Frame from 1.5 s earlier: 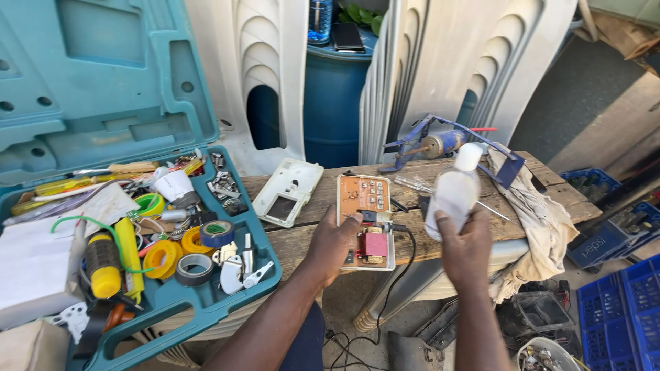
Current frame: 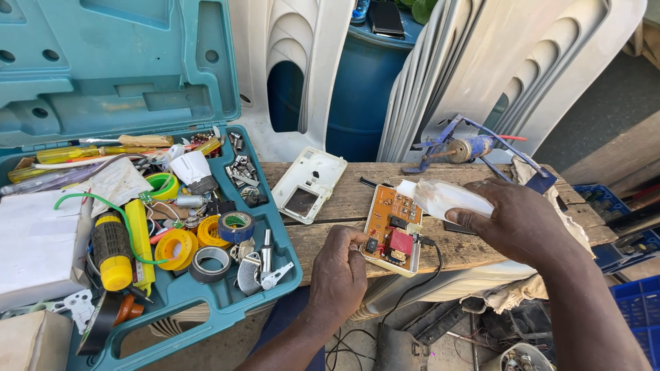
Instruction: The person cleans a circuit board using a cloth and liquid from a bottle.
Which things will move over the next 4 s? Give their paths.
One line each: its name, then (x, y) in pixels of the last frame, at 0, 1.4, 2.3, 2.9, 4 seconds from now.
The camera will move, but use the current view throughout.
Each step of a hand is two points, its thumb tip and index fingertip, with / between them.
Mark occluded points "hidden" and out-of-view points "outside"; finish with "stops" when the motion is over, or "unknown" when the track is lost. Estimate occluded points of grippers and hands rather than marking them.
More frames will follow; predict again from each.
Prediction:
clear plastic bottle with white cap: (445, 200) (439, 227) (473, 223) (434, 201) (482, 213)
left hand: (357, 248)/(364, 236) (353, 242)/(359, 234) (355, 241)/(362, 236) (349, 242)/(354, 234) (345, 236)/(350, 228)
right hand: (450, 215)/(461, 190) (450, 244)/(453, 216) (494, 236)/(482, 225) (437, 218)/(447, 190) (488, 226)/(489, 208)

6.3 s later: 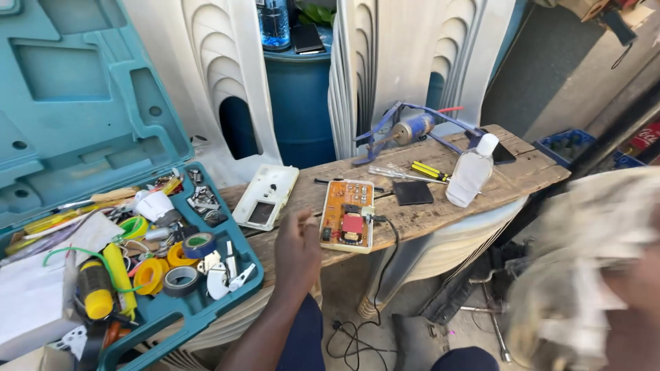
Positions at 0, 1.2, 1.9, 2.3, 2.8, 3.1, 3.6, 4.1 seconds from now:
orange circuit board in white case: (348, 215) (379, 312) (381, 331) (389, 340) (392, 345) (389, 356) (383, 347) (394, 339)
off-white cloth rag: hidden outside (401, 364) outside outside outside outside outside
left hand: (313, 225)/(313, 215) (338, 283)/(406, 283) (351, 298)/(410, 304) (357, 306)/(387, 301) (369, 312)/(421, 325) (371, 316)/(419, 339) (366, 303)/(419, 313) (368, 306)/(417, 314)

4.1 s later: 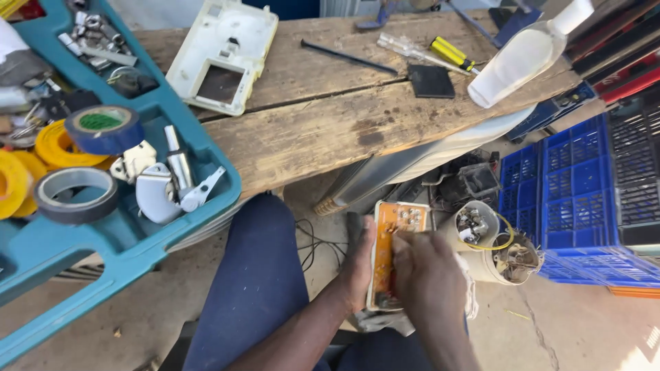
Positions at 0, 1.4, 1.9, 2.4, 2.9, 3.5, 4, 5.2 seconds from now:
orange circuit board in white case: (392, 255) (386, 246) (385, 251) (386, 250) (384, 251) (390, 253) (365, 210) (371, 270)
off-white cloth rag: (402, 317) (453, 280) (403, 312) (406, 312) (389, 314) (403, 304) (454, 269) (475, 296)
left hand: (362, 219)/(411, 226) (355, 215)/(408, 225) (359, 211)/(411, 230) (359, 215)/(406, 231) (358, 213)/(409, 225) (367, 214)/(388, 223) (388, 187)/(392, 179) (350, 221)/(397, 231)
right hand: (387, 255)/(383, 258) (385, 275)/(369, 269) (375, 255)/(374, 255) (376, 252)/(378, 250) (389, 257)/(380, 255) (399, 260)/(396, 259) (366, 240)/(363, 223) (401, 246)/(403, 237)

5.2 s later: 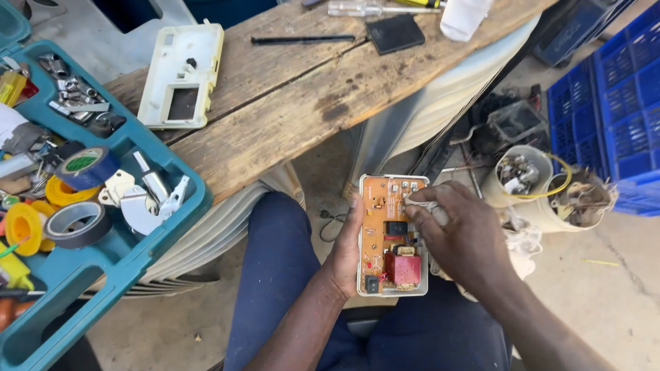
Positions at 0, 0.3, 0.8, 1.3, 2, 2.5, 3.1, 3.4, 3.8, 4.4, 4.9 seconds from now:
orange circuit board in white case: (393, 236) (388, 223) (380, 227) (373, 218) (373, 210) (370, 201) (352, 198) (349, 203) (350, 201) (342, 194) (350, 194)
off-white cloth rag: (510, 242) (489, 244) (489, 242) (482, 239) (475, 227) (462, 236) (446, 236) (451, 236) (459, 238) (458, 235) (458, 232)
left hand: (359, 193)/(415, 193) (346, 184)/(393, 180) (357, 190)/(398, 183) (353, 176)/(392, 178) (335, 175)/(394, 177) (338, 176)/(389, 188) (325, 177)/(365, 188) (322, 180)/(359, 183) (319, 177)/(355, 177) (304, 180)/(343, 170) (321, 171)/(358, 170)
right hand: (420, 207)/(423, 197) (412, 190)/(415, 181) (393, 186)/(388, 181) (374, 208)/(367, 204) (381, 210)/(373, 207) (359, 223)/(358, 221) (353, 246)/(349, 238) (374, 249)/(372, 236) (361, 246)/(359, 245) (366, 252)/(377, 248) (370, 223)/(376, 216)

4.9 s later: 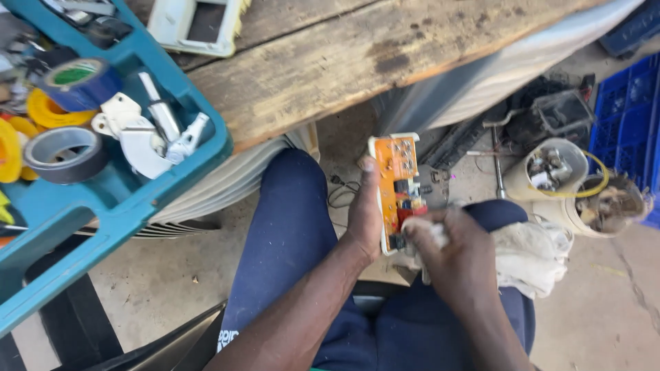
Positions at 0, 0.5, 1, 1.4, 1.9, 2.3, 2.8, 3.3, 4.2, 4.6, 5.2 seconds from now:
orange circuit board in white case: (398, 193) (394, 196) (407, 209) (411, 202) (413, 208) (412, 208) (403, 209) (407, 211) (409, 213) (460, 212) (411, 209)
off-white cloth rag: (521, 258) (513, 259) (515, 263) (522, 257) (521, 261) (521, 261) (524, 267) (532, 265) (519, 264) (525, 269) (530, 263)
left hand: (372, 164)/(407, 164) (360, 163)/(402, 158) (385, 180)/(419, 187) (398, 178)/(414, 158) (405, 183)/(420, 173) (406, 179)/(423, 172) (369, 173)/(409, 163) (367, 172)/(426, 176) (412, 176)/(421, 198) (495, 228)/(442, 187) (435, 166)/(414, 183)
right hand: (413, 228)/(421, 221) (426, 230)/(436, 226) (415, 229)/(429, 233) (431, 225)/(432, 216) (421, 229)/(419, 221) (423, 229)/(416, 223) (455, 223)/(449, 218) (432, 232)/(429, 230) (426, 228)/(415, 222) (416, 240)/(402, 220) (410, 249)/(391, 239)

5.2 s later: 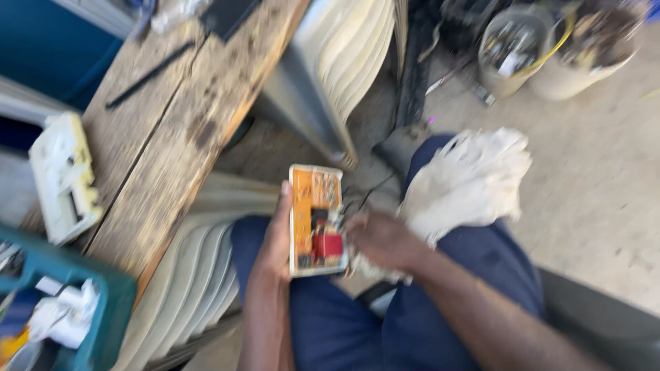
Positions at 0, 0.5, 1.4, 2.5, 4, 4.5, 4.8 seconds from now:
orange circuit board in white case: (317, 221) (327, 233) (330, 236) (304, 232) (283, 222) (278, 218) (277, 214)
off-white cloth rag: (464, 188) (464, 188) (464, 188) (464, 188) (385, 188) (391, 196) (403, 189)
small black plastic piece: hidden hidden hidden (350, 183) (218, 67) stops
left hand: (291, 184)/(320, 191) (299, 191)/(331, 195) (306, 199)/(337, 201) (253, 216)/(301, 190) (229, 213)/(285, 178) (219, 215)/(275, 175) (224, 213)/(276, 175)
right hand: (352, 246)/(339, 246) (336, 228)/(333, 230) (333, 237)/(334, 234) (355, 189)/(355, 177) (358, 184)/(338, 155) (343, 191)/(331, 186) (345, 235)/(317, 217)

